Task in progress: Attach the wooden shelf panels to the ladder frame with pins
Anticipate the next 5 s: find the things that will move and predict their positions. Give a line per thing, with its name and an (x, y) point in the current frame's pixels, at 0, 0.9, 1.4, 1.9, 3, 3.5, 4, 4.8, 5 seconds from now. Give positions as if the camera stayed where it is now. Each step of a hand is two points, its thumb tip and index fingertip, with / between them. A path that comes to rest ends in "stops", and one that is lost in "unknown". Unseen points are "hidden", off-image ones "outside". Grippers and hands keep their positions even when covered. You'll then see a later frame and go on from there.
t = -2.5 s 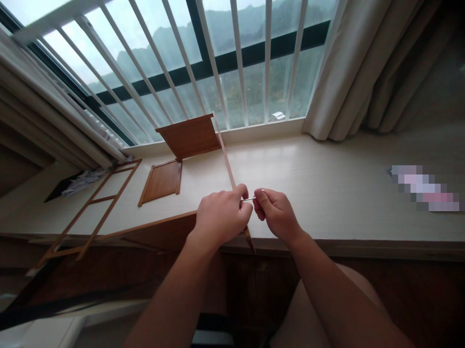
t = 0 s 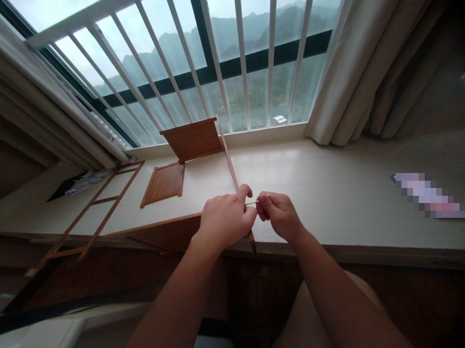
small metal hex key: (252, 203) (254, 201) hidden hidden hidden hidden hidden (233, 217) (228, 214)
left hand: (246, 206)/(248, 198) (247, 206)/(248, 198) (246, 198)/(242, 189) (194, 296)/(204, 291) (222, 249)/(221, 250) (216, 247)/(219, 249) (209, 256)/(209, 253) (216, 222)/(223, 206) (216, 222)/(222, 205)
right hand: (258, 196)/(262, 216) (262, 191)/(265, 213) (276, 187)/(270, 203) (270, 196)/(267, 207) (250, 255)/(247, 247) (241, 258)/(239, 254) (237, 248)/(233, 248) (240, 218)/(244, 227) (234, 216)/(239, 224)

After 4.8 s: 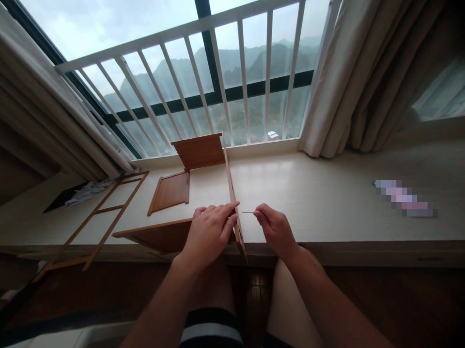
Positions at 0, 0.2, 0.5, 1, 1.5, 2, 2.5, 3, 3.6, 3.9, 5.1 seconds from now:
left hand: (236, 216)/(240, 204) (236, 216)/(239, 203) (235, 216)/(239, 203) (235, 216)/(239, 204) (235, 215)/(239, 204) (235, 215)/(239, 204) (234, 215)/(239, 204) (218, 259)/(216, 255) (211, 253)/(210, 251) (226, 258)/(226, 252) (242, 263)/(243, 261)
right hand: (255, 213)/(257, 221) (251, 211)/(254, 219) (250, 212)/(253, 221) (250, 211)/(251, 219) (249, 211)/(250, 217) (247, 206)/(255, 222) (254, 202)/(257, 217) (269, 248)/(265, 246) (240, 267)/(246, 243) (239, 262)/(242, 243) (245, 264)/(249, 243)

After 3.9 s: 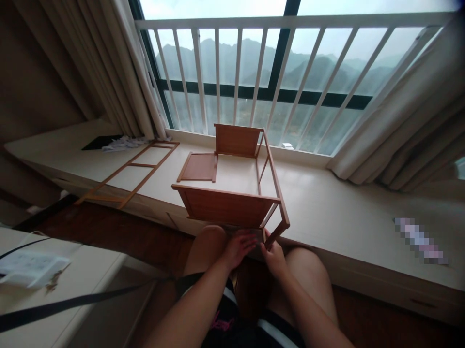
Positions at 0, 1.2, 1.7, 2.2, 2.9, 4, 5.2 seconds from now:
left hand: (248, 236)/(247, 232) (261, 245)/(260, 244) (166, 255)/(172, 257) (65, 293)/(70, 287) (45, 293)/(42, 294) (253, 265)/(254, 267) unknown
right hand: (260, 242)/(262, 230) (263, 246)/(267, 232) (263, 254)/(272, 246) (265, 260)/(270, 260) (263, 260)/(267, 258) (258, 259)/(254, 266) unknown

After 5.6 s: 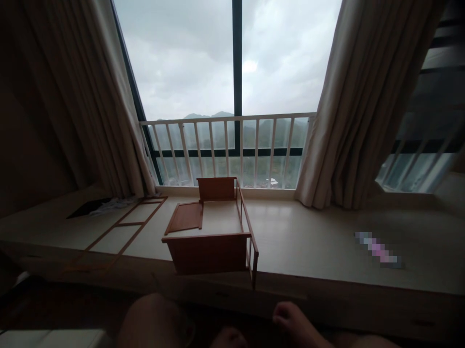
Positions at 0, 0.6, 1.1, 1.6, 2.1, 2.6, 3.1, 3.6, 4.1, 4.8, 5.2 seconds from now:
small metal screw: hidden (258, 263) (256, 266) (253, 268) (252, 268) (252, 267) (252, 268) (252, 268) (252, 269) (250, 273) (250, 273)
left hand: (251, 331)/(249, 340) (250, 278)/(251, 276) (255, 275)/(256, 275) unknown
right hand: (277, 321)/(275, 324) (258, 263)/(256, 267) (257, 267)/(253, 270) (253, 270)/(252, 278) (253, 267)/(254, 285) (253, 274)/(252, 277) (253, 271)/(253, 279) (254, 270)/(254, 283) (254, 270)/(255, 285) (264, 309)/(257, 309) (265, 303)/(259, 304)

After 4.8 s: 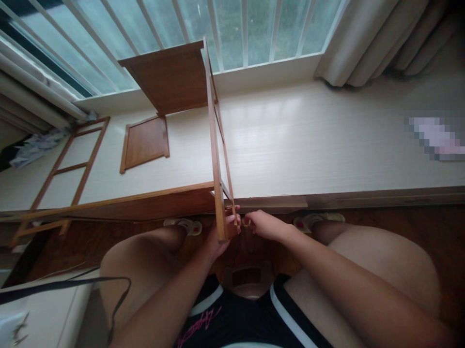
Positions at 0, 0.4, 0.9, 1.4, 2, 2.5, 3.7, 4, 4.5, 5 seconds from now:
right hand: (255, 228)/(247, 229) (256, 224)/(249, 226) (250, 208)/(247, 208) (249, 207)/(250, 206) (250, 207)/(252, 207) (250, 207)/(253, 207) (249, 209)/(249, 209) (247, 207)/(248, 213) (249, 203)/(251, 213) (249, 207)/(250, 216)

